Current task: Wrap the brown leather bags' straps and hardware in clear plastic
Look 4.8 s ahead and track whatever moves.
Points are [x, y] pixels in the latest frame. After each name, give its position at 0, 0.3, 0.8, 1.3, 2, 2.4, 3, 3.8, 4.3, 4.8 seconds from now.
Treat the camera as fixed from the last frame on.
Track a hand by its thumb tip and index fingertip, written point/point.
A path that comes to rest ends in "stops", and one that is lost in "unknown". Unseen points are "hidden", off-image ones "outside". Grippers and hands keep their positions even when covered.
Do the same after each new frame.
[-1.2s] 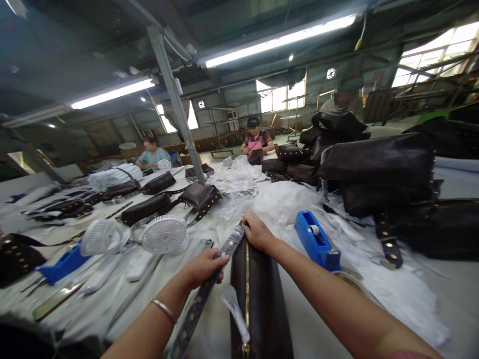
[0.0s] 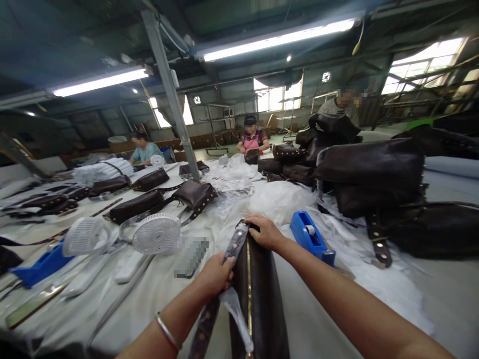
left hand: [235, 258]/[233, 266] [237, 254]/[230, 262] [246, 228]/[242, 233] [246, 229]/[243, 233] [247, 230]/[244, 233] [248, 230]/[245, 234] [249, 230]/[246, 234] [249, 237]/[244, 232] [238, 251]/[232, 260] [244, 241]/[241, 255]
right hand: [253, 229]/[244, 225] [247, 227]/[245, 230] [249, 229]/[246, 230] [252, 230]/[248, 231] [250, 230]/[250, 235] [252, 230]/[251, 235] [251, 231]/[251, 235] [253, 227]/[250, 229] [249, 233]/[239, 223] [245, 226]/[238, 227]

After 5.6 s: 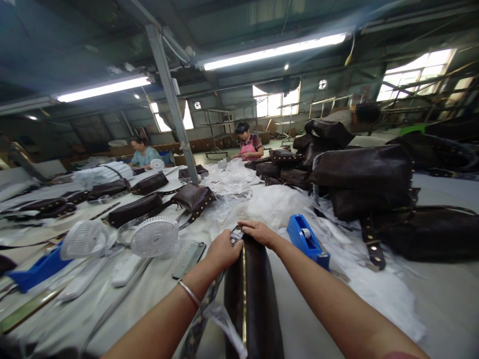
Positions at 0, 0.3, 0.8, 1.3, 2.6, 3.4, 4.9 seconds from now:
brown leather zip bag with studded strap: [251, 296] [252, 298] [252, 299] [250, 301] [241, 310] [216, 328] [228, 328]
left hand: [239, 242]/[235, 239] [242, 239]/[238, 238] [243, 238]/[239, 237] [244, 235]/[240, 233] [197, 303]/[205, 305] [172, 306]/[180, 305] [191, 327]/[194, 346]
right hand: [243, 230]/[237, 225] [244, 231]/[238, 227] [243, 233]/[238, 229] [243, 235]/[235, 230] [241, 226]/[237, 227] [238, 195]/[228, 199] [240, 200]/[236, 203]

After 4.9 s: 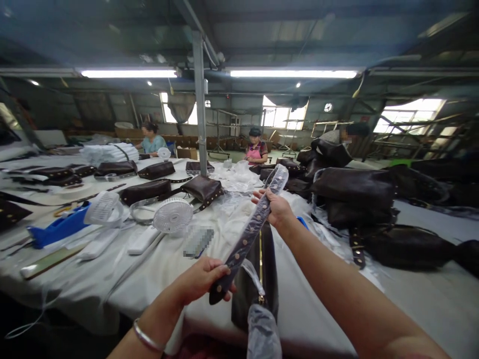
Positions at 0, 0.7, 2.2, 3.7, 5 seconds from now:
left hand: [232, 268]/[229, 284] [243, 223]/[240, 228] [246, 234]/[241, 238] [238, 231]/[238, 247] [253, 257]/[249, 263]
right hand: [265, 189]/[262, 191] [260, 193]/[254, 199] [258, 249]/[246, 242] [252, 249]/[248, 245] [261, 252]/[257, 257]

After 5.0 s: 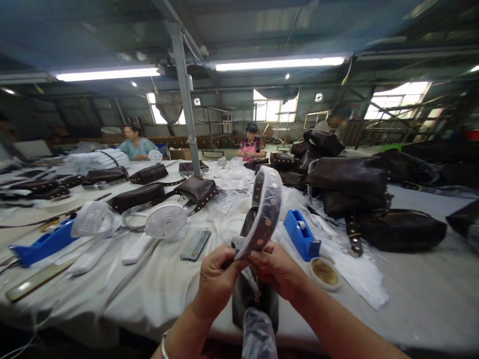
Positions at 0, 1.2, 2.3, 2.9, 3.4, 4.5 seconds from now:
left hand: [246, 260]/[243, 267] [246, 273]/[251, 275] [240, 262]/[242, 271] [251, 265]/[250, 272] [244, 232]/[236, 242] outside
right hand: [253, 255]/[250, 259] [250, 260]/[253, 263] [244, 271]/[246, 277] [249, 246]/[253, 256] [248, 253]/[248, 257] [251, 234]/[253, 242]

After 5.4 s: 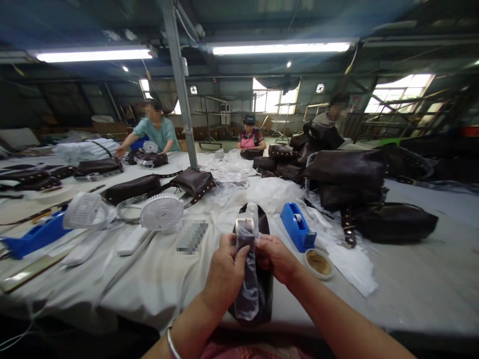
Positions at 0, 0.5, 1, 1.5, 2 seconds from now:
brown leather zip bag with studded strap: [251, 264] [250, 268] [239, 269] [242, 266] [232, 277]
left hand: [247, 245]/[241, 238] [253, 263]/[248, 248] [251, 256]/[257, 260] [237, 247]/[244, 263] [222, 247]/[222, 272]
right hand: [253, 240]/[257, 248] [251, 244]/[251, 250] [250, 250]/[253, 260] [247, 255]/[242, 268] [255, 269]/[246, 266]

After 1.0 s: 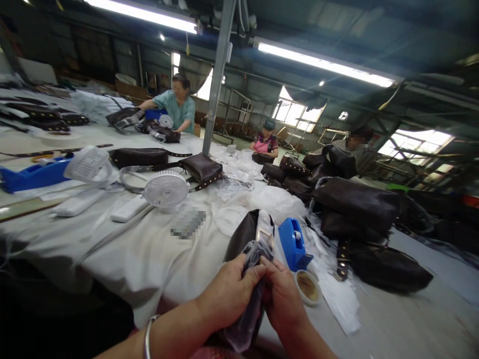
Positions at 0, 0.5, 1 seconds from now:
brown leather zip bag with studded strap: [245, 274] [249, 272] [238, 281]
left hand: [264, 265]/[265, 269] [250, 251]/[250, 269] [235, 246]/[227, 272]
right hand: [262, 258]/[259, 268] [260, 262]/[248, 273] [264, 279]/[253, 272]

